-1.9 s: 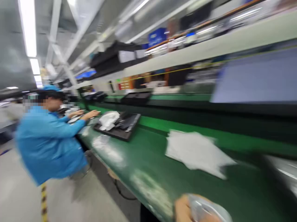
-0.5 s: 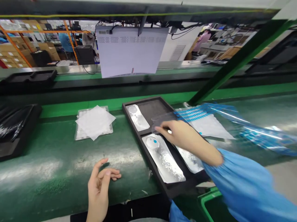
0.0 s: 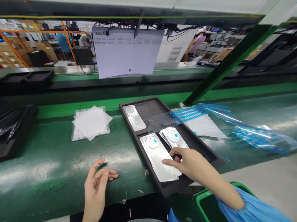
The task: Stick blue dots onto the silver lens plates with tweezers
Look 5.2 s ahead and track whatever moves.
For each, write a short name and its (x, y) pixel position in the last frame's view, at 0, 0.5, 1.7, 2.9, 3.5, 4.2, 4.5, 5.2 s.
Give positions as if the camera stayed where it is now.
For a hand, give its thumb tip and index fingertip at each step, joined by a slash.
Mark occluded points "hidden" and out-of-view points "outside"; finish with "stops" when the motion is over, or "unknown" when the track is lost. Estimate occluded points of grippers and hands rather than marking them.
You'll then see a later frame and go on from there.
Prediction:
silver lens plate: (160, 157) (120, 193) (108, 198) (109, 196) (107, 186) (110, 192) stops
black tweezers: (178, 156) (154, 202) (145, 202) (143, 204) (152, 190) (139, 184) (137, 182) (135, 179)
left hand: (106, 166)/(104, 161) (112, 174)/(114, 160) (116, 175)/(115, 166) (114, 175)/(109, 167) (121, 168)/(123, 173) (126, 173)/(126, 181) (126, 173)/(128, 175) (126, 173)/(128, 180)
right hand: (163, 158)/(172, 161) (136, 194)/(134, 185) (122, 200)/(119, 202) (121, 200)/(121, 212) (132, 184)/(128, 181) (134, 172)/(123, 171) (131, 170)/(123, 170) (131, 169)/(127, 174)

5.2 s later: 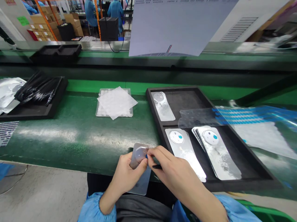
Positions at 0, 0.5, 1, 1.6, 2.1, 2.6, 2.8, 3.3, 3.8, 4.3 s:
silver lens plate: (140, 170) (140, 170) (140, 169) (140, 168) (133, 165) (141, 167) (139, 169) (140, 165) (138, 165) (136, 165)
black tweezers: (157, 166) (157, 167) (159, 170) (202, 179) (230, 188) (264, 198) (149, 122) (119, 97) (131, 96) (155, 143)
left hand: (148, 158)/(148, 165) (147, 158)/(148, 160) (149, 158)/(148, 158) (147, 159)/(143, 162) (143, 156)/(132, 151) (150, 154)/(143, 156) (147, 154)/(143, 155) (142, 154)/(143, 152) (136, 151)/(121, 133) (141, 155)/(140, 147)
right hand: (154, 156)/(148, 159) (152, 155)/(148, 158) (153, 156)/(149, 159) (180, 166)/(177, 168) unknown

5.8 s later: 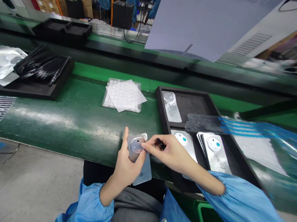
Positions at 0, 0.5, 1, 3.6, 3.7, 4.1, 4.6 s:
silver lens plate: (140, 159) (138, 161) (140, 156) hidden (173, 107) stops
silver lens plate: (187, 150) (187, 150) (187, 150) hidden (143, 165) stops
black tweezers: (160, 144) (164, 143) (168, 161) hidden hidden (166, 167) (165, 165)
left hand: (144, 150)/(126, 127) (146, 144)/(142, 142) (147, 154)/(139, 142) unknown
right hand: (140, 143)/(147, 152) (143, 141)/(149, 153) (147, 158)/(153, 169) unknown

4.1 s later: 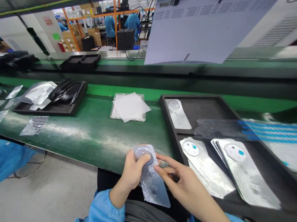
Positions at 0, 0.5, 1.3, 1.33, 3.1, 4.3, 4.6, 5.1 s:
silver lens plate: (151, 176) (152, 175) (152, 175) (152, 175) (154, 176) (150, 172) (147, 166) (150, 171)
black tweezers: (174, 177) (170, 173) (165, 173) (165, 173) hidden (157, 110) (176, 140) (173, 150)
left hand: (153, 155)/(147, 148) (159, 161)/(155, 158) (157, 163)/(158, 152) (158, 163)/(158, 152) (159, 160)/(151, 145) (150, 155)/(140, 138) (145, 149)/(146, 142) (154, 156)/(156, 151)
right hand: (154, 166)/(148, 158) (162, 159)/(155, 158) (165, 160)/(156, 160) (166, 160)/(156, 160) unknown

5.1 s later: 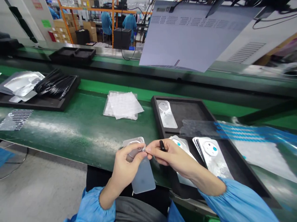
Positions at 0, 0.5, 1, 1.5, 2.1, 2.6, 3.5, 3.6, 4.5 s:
silver lens plate: (140, 165) (138, 168) (139, 164) (138, 163) (138, 166) (143, 165) (168, 113) stops
silver lens plate: (185, 154) (185, 154) (185, 154) (185, 154) (185, 154) (185, 154) (185, 154) (185, 154) (149, 168)
black tweezers: (162, 146) (161, 149) (157, 149) (156, 150) (161, 151) (163, 168) (183, 116) (193, 127) (168, 173)
left hand: (144, 151)/(146, 147) (141, 151)/(144, 151) (138, 152)/(129, 133) (140, 152)/(122, 130) (141, 150)/(129, 132) (140, 146)/(128, 137) (143, 150)/(137, 138) (143, 150)/(137, 139) (152, 151)/(150, 145)
right hand: (143, 150)/(146, 157) (139, 150)/(143, 156) (138, 147)/(141, 156) (138, 147)/(140, 156) (138, 154)/(147, 157) (147, 162)/(148, 171) (174, 118)/(178, 122) (179, 128)/(184, 133) (150, 165)/(153, 172)

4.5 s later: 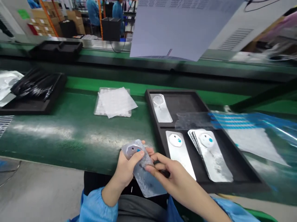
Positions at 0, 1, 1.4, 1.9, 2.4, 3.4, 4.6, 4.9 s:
silver lens plate: (143, 169) (144, 176) (144, 175) (145, 175) (144, 177) stops
black tweezers: (163, 172) (167, 171) (166, 173) (164, 171) (162, 170) (161, 170) (169, 167) (178, 174)
left hand: (146, 150)/(144, 143) (147, 160)/(148, 161) (148, 157)/(145, 167) (150, 161)/(149, 167) (148, 163)/(144, 167) (139, 157)/(143, 162) (146, 161)/(147, 163) (146, 159)/(149, 160)
right hand: (145, 165)/(148, 171) (154, 157)/(145, 156) (160, 157)/(146, 156) (155, 156)/(147, 157) (154, 156)/(147, 159) (155, 157)/(146, 158) (155, 156)/(150, 153) (158, 160)/(154, 157)

